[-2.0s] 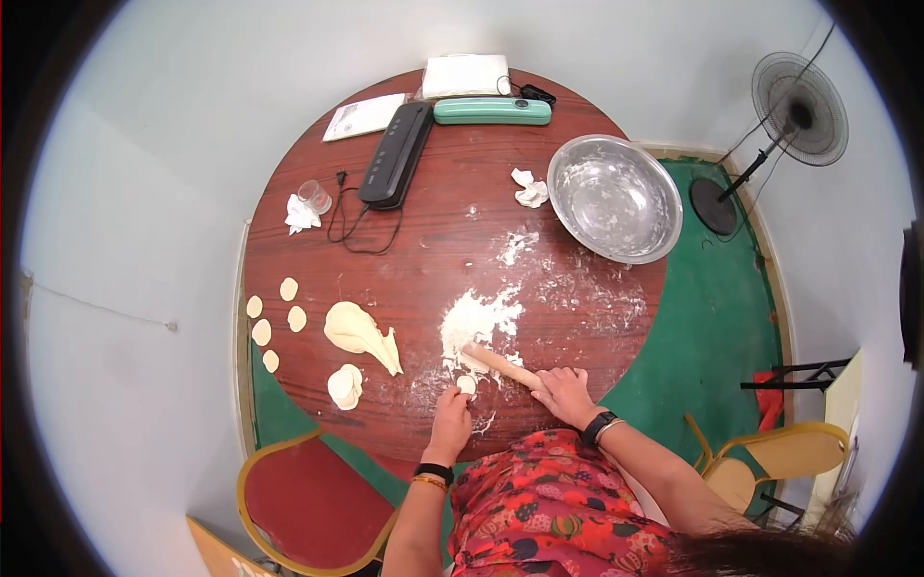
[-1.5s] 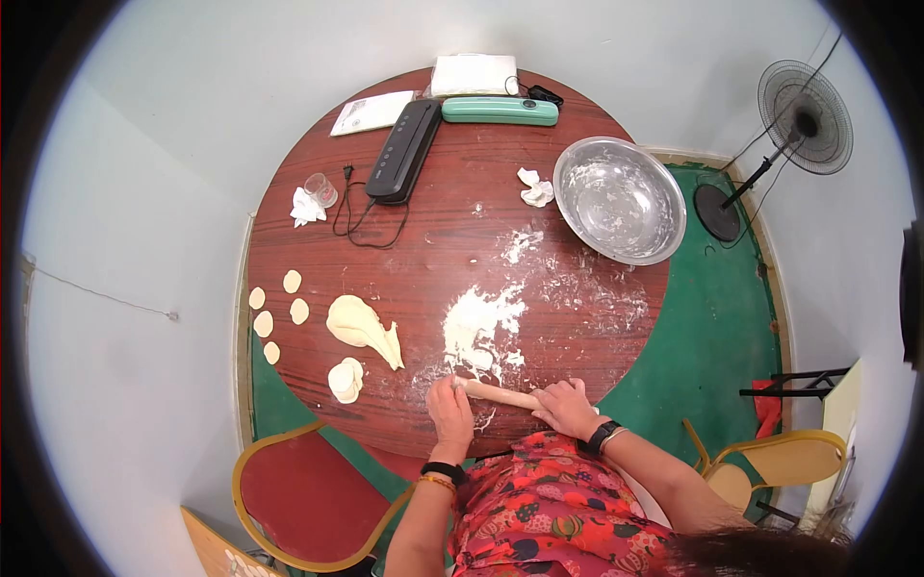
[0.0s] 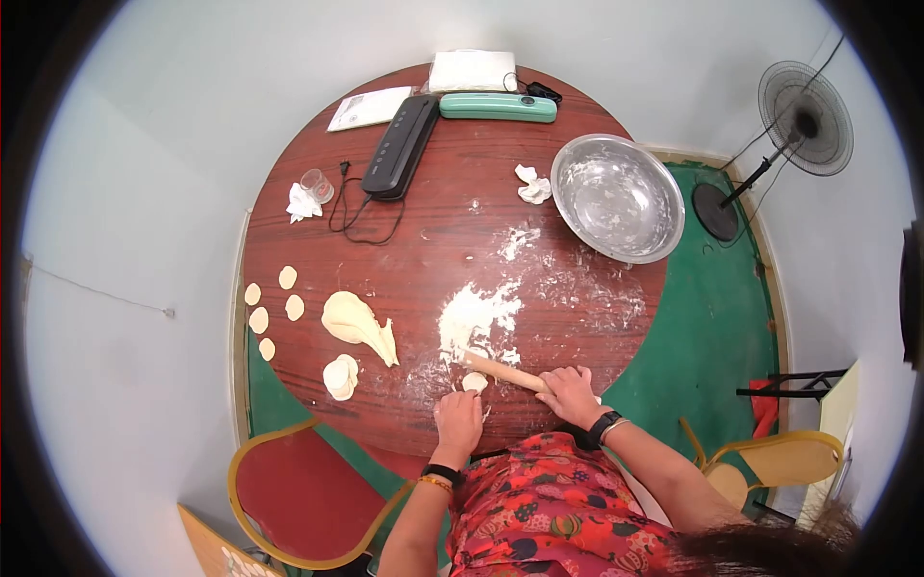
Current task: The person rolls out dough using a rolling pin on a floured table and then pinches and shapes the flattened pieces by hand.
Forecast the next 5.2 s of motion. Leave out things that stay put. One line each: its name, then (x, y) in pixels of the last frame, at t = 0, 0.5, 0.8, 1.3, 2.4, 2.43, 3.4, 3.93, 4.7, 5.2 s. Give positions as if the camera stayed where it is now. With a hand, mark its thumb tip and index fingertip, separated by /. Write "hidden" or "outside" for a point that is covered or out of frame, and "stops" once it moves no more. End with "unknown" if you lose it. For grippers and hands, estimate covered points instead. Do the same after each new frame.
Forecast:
left hand: (478, 403)/(472, 394) (472, 376)/(458, 353) (475, 361)/(460, 334) (464, 379)/(456, 370) (470, 381)/(456, 358) (470, 379)/(456, 356) (475, 408)/(475, 393) (472, 396)/(458, 375) (466, 355)/(445, 333) (479, 389)/(464, 382)

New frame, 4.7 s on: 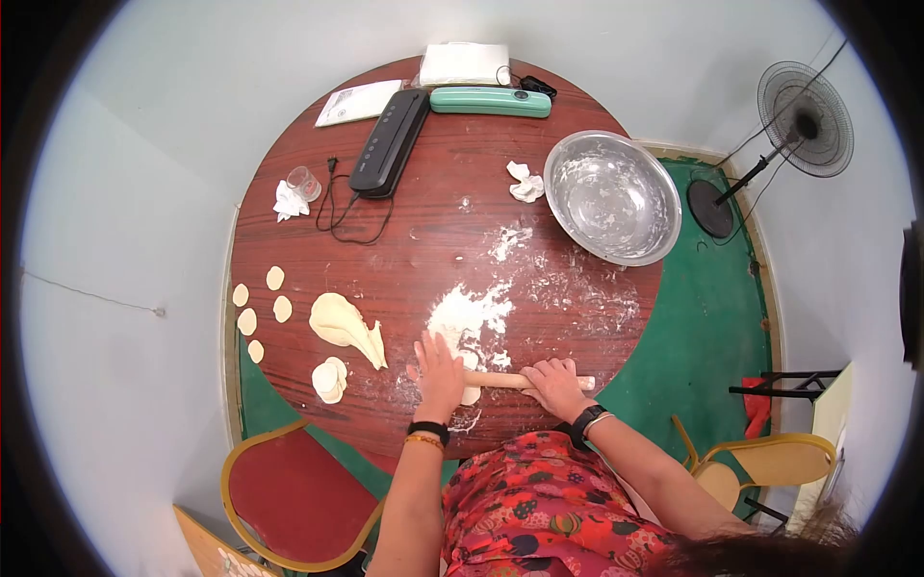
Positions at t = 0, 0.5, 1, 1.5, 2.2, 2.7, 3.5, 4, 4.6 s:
wooden rolling pin: (517, 381) (529, 378) (524, 391) (510, 403) (511, 386) (519, 384) (514, 403) (512, 384) (517, 382)
left hand: (456, 359)/(435, 336) (469, 392)/(454, 386) (455, 399)/(444, 402) (455, 397)/(437, 373) (446, 368)/(422, 345) (462, 409)/(457, 391) (454, 384)/(439, 363) (456, 348)/(435, 322) (453, 388)/(435, 378)
right hand: (524, 391)/(522, 368) (533, 392)/(535, 374) (529, 405)/(531, 385) (518, 413)/(512, 390) (512, 397)/(510, 375) (521, 397)/(521, 377) (520, 411)/(514, 386) (513, 391)/(511, 366) (515, 395)/(518, 377)

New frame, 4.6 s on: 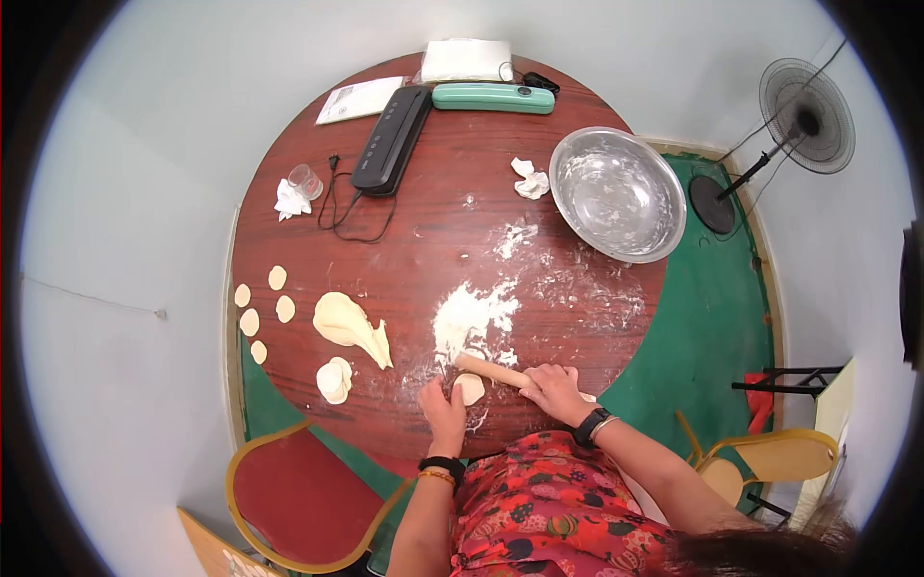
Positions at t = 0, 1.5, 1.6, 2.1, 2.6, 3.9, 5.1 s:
left hand: (460, 387)/(441, 377) (452, 363)/(434, 338) (454, 355)/(435, 330) (446, 378)/(434, 360) (479, 418)/(470, 400) (449, 357)/(421, 338) (472, 379)/(456, 352)

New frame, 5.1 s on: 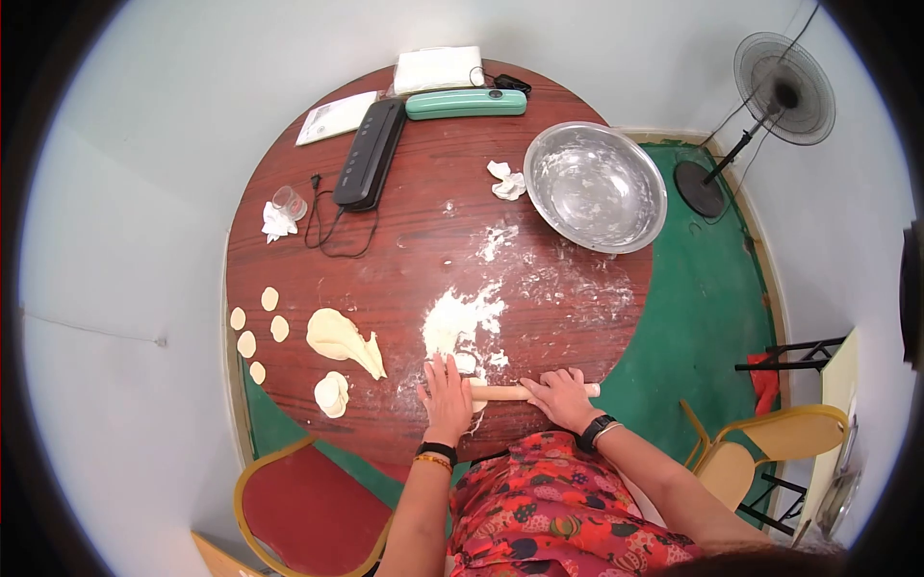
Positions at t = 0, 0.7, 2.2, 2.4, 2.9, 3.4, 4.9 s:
wooden rolling pin: (523, 392) (538, 375) (520, 403) (518, 402) (522, 393) (517, 383) (549, 372)
left hand: (465, 383)/(446, 357) (461, 392)/(450, 391) (465, 422)/(456, 400) (462, 409)/(452, 383) (459, 398)/(454, 373) (456, 383)/(446, 358) (457, 394)/(450, 391)
right hand: (532, 400)/(525, 380) (539, 391)/(545, 372) (528, 413)/(521, 394) (529, 412)/(521, 391) (530, 400)/(523, 381) (526, 379)/(518, 361) (553, 386)/(555, 365)

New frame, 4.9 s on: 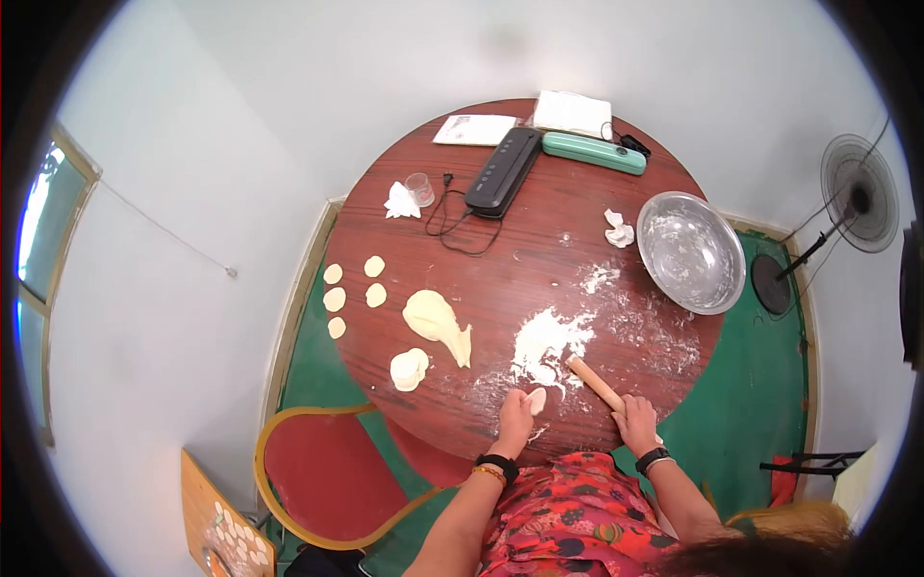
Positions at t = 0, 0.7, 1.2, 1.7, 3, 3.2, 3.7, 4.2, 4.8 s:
flat dough wrapper: (536, 401) (407, 366) stops
left hand: (529, 400)/(524, 397) (400, 378)/(381, 372) (437, 376)/(421, 365) (469, 357)/(454, 344) (462, 365)/(457, 357) (462, 360)/(451, 351) (459, 360)/(449, 356) (459, 362)/(453, 363) (459, 376)/(452, 373)

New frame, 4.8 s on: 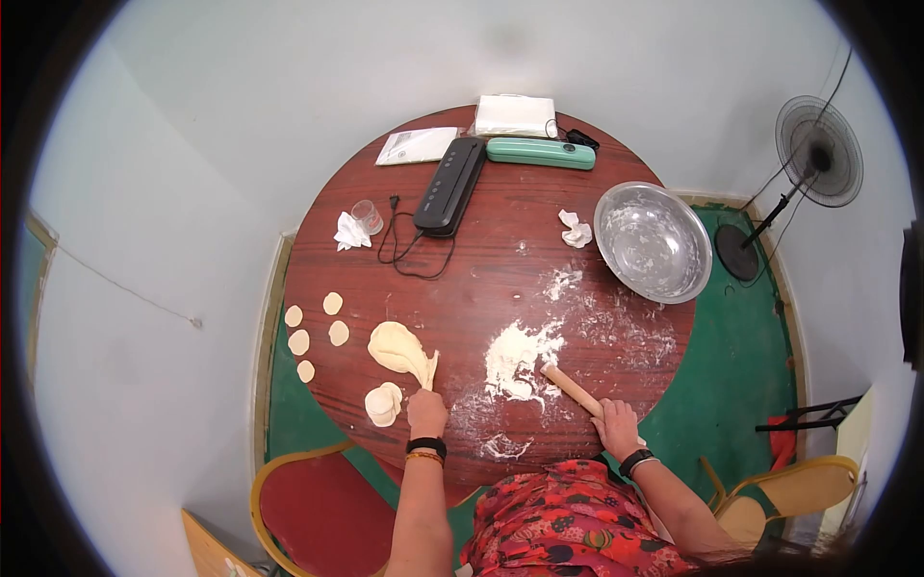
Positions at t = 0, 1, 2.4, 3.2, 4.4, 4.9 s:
small dough ball: hidden hidden (445, 405) (491, 429) (502, 413) (496, 424)
left hand: (434, 403)/(427, 402) (429, 394)/(436, 397) (437, 391)/(448, 389) (478, 402)/(498, 405) (495, 406)/(503, 394) (486, 405)/(496, 396)

